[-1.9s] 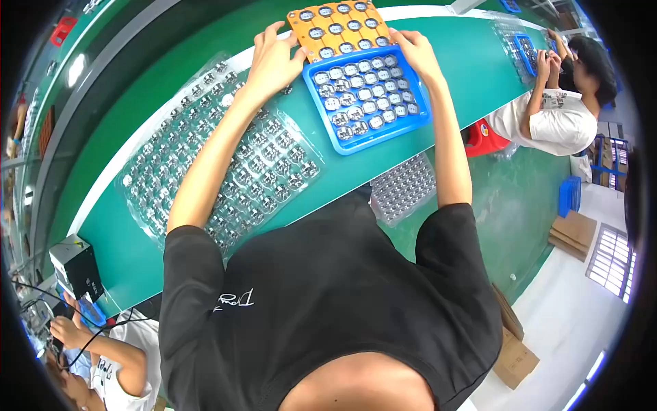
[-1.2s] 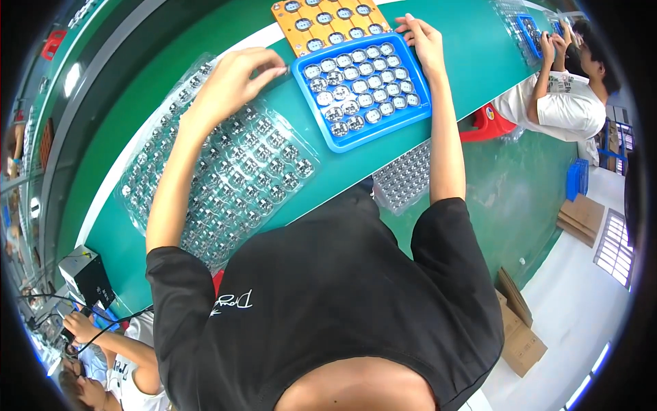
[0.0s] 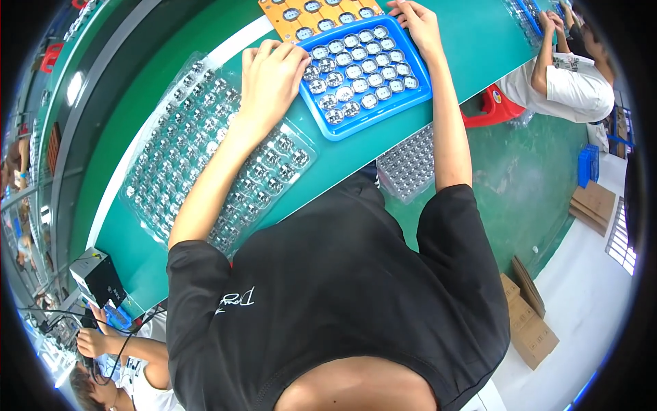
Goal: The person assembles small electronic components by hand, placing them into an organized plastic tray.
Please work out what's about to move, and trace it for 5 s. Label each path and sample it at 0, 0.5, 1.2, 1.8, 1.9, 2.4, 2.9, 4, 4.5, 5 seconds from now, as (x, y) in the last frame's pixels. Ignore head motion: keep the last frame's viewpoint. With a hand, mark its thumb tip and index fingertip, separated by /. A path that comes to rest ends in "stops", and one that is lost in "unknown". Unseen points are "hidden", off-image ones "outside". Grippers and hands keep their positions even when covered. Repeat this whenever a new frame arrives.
orange assembly jig: (322, 8) (322, 8) (322, 8) (322, 8) (322, 8) (322, 8) (322, 8) (331, 10) (328, 16) (307, 24)
small round metal component: (306, 58) (285, 77) stops
small round metal component: hidden hidden (175, 89) outside outside outside outside (266, 17) stops
small round metal component: hidden hidden (183, 76) outside outside outside outside (285, 6) stops
left hand: (307, 62)/(303, 57) (292, 55)/(279, 44) (193, 83)/(187, 85) outside outside outside outside (274, 7)/outside (266, 13)/(269, 5) (161, 79)/(161, 78)
right hand: (400, 2)/(392, 14) outside (209, 68)/(207, 65) outside outside outside outside outside outside (250, 53)/(248, 42)

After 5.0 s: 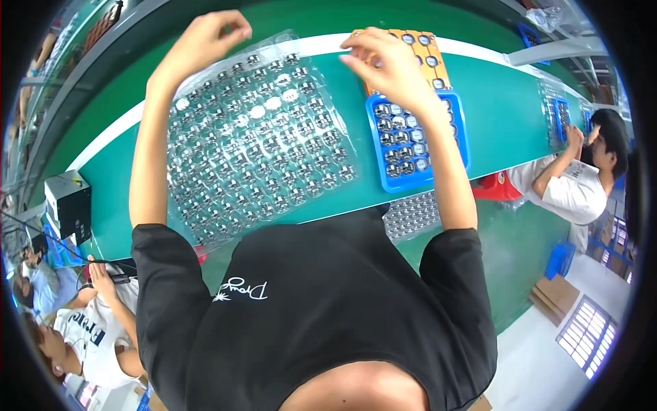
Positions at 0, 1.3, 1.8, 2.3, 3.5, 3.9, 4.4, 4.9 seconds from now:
small round metal component: hidden hidden hidden hidden (410, 70) (414, 70) (425, 62) (427, 70)
left hand: (247, 32)/(244, 32) (383, 62)/(379, 55) (370, 64)/(381, 52) (294, 33)/(292, 27) (376, 83)/(373, 80) (384, 84)/(380, 80) (387, 86)/(381, 83) (378, 88)/(380, 85)
right hand: (344, 59)/(346, 47) (398, 59)/(401, 56) (395, 57)/(392, 54) (382, 46)/(387, 41) (410, 72)/(412, 67) (416, 72)/(418, 65) (427, 62)/(430, 66) (433, 66)/(430, 69)

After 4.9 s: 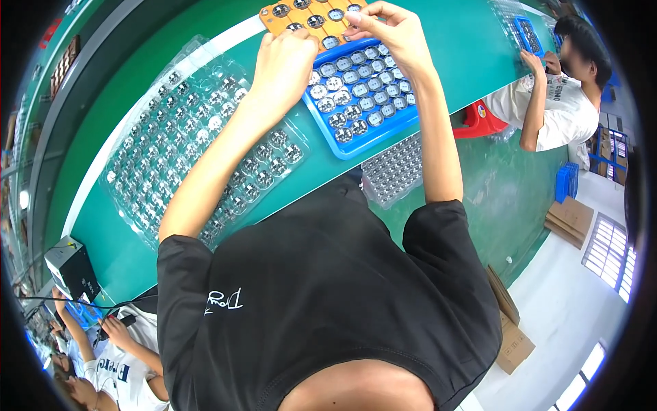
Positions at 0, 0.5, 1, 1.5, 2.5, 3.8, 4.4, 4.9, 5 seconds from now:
small round metal component: (349, 20) (334, 37) (331, 42) (331, 41) (334, 43) (337, 42) (334, 43) stops
small round metal component: hidden hidden hidden hidden hidden hidden (175, 79) (179, 64) (218, 25)
left hand: (305, 56)/(307, 53) (314, 55)/(306, 52) (260, 36)/(257, 29) (198, 74)/(196, 72) outside/(273, 387) (295, 385)/(297, 381) (170, 93)/(166, 89) (163, 91)/(158, 93) (152, 85)/(147, 90)
right hand: (353, 12)/(353, 17) (341, 34)/(338, 27) (336, 39)/(337, 35) (336, 44)/(337, 39) (344, 46)/(341, 40) (345, 43)/(346, 39) (223, 56)/(226, 47) (185, 62)/(185, 56) (228, 24)/(228, 20)

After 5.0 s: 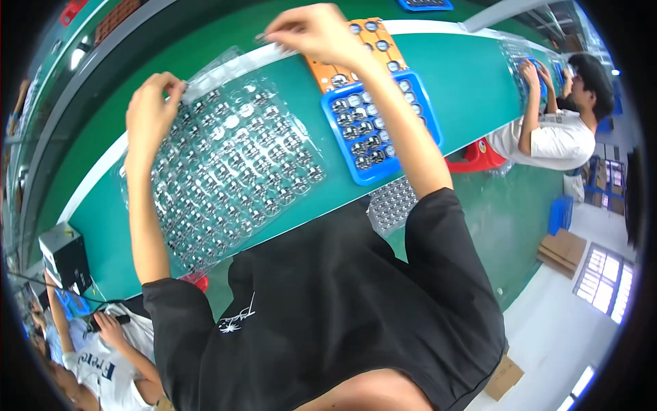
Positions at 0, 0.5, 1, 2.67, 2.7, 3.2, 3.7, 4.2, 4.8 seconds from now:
small round metal component: (185, 86) (353, 19) (358, 28) stops
small round metal component: (261, 38) (375, 23) stops
small round metal component: hidden hidden hidden (196, 104) (195, 101) (363, 40) (371, 46) (373, 47) hidden
small round metal component: hidden hidden hidden (210, 87) (215, 80) (390, 45) (381, 46) stops
left hand: (182, 85)/(175, 88) (351, 17)/(345, 12) (359, 27)/(353, 23) (200, 101)/(195, 99) (197, 99)/(193, 99) (357, 40)/(350, 35) (369, 48)/(362, 44) (367, 47)/(363, 43) (360, 49)/(361, 46)
right hand: (269, 39)/(268, 35) (381, 20)/(380, 18) (377, 24)/(374, 22) (220, 85)/(218, 81) (221, 82)/(219, 78) (394, 47)/(395, 44) (385, 46)/(383, 43) stops

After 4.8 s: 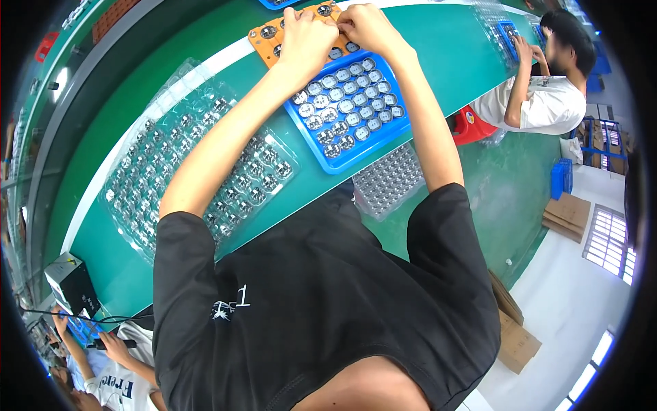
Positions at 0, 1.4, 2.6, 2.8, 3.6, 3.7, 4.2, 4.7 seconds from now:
small round metal component: hidden hidden (177, 117) (266, 73) (336, 52) (338, 53) hidden hidden
small round metal component: hidden hidden (222, 69) (354, 36) (351, 46) stops
left hand: (315, 36)/(317, 33) (234, 13)/(237, 8) (174, 116)/(171, 117) (260, 77)/(256, 73) (335, 52)/(328, 52) (336, 52)/(328, 52) (328, 53)/(330, 53) (329, 53)/(332, 46)
right hand: (342, 26)/(342, 26) (341, 24)/(341, 23) (230, 74)/(231, 66) (354, 34)/(353, 27) (359, 44)/(352, 43) (358, 44)/(351, 42) (358, 42)/(352, 40) (359, 44)/(357, 43)

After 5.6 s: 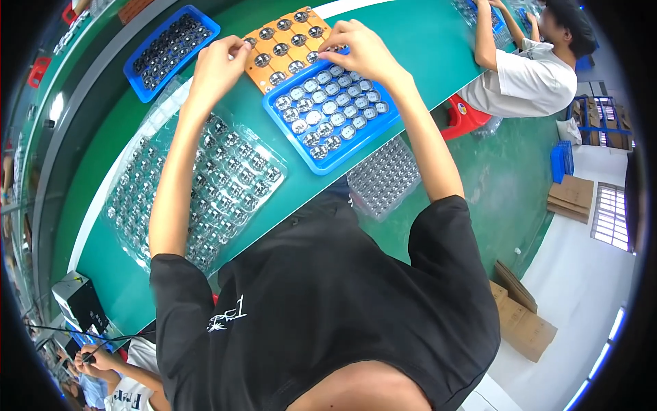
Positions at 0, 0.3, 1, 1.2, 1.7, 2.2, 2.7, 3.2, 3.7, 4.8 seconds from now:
orange assembly jig: (289, 45) (290, 46) (290, 45) (281, 38) (263, 18) (243, 9) (229, 23) stops
blue plastic tray of round parts: (333, 109) (333, 109) (333, 109) (333, 109) (333, 109) (333, 109) (336, 110) (314, 94) (295, 67) (298, 67)
left hand: (249, 45)/(243, 47) (238, 55)/(234, 57) (242, 61)/(242, 62) (235, 52)/(233, 45) (222, 29)/(225, 28) (207, 20)/(205, 16) (161, 141)/(159, 127) (157, 199)/(137, 180) (157, 196)/(141, 172) (236, 72)/(232, 69)
right hand: (324, 55)/(324, 49) (322, 58)/(319, 53) (329, 22)/(340, 36) (318, 20)/(328, 31) (297, 7)/(303, 8) outside (383, 66)/(387, 57) (367, 62)/(363, 49) (346, 46)/(346, 37) (327, 42)/(324, 37)

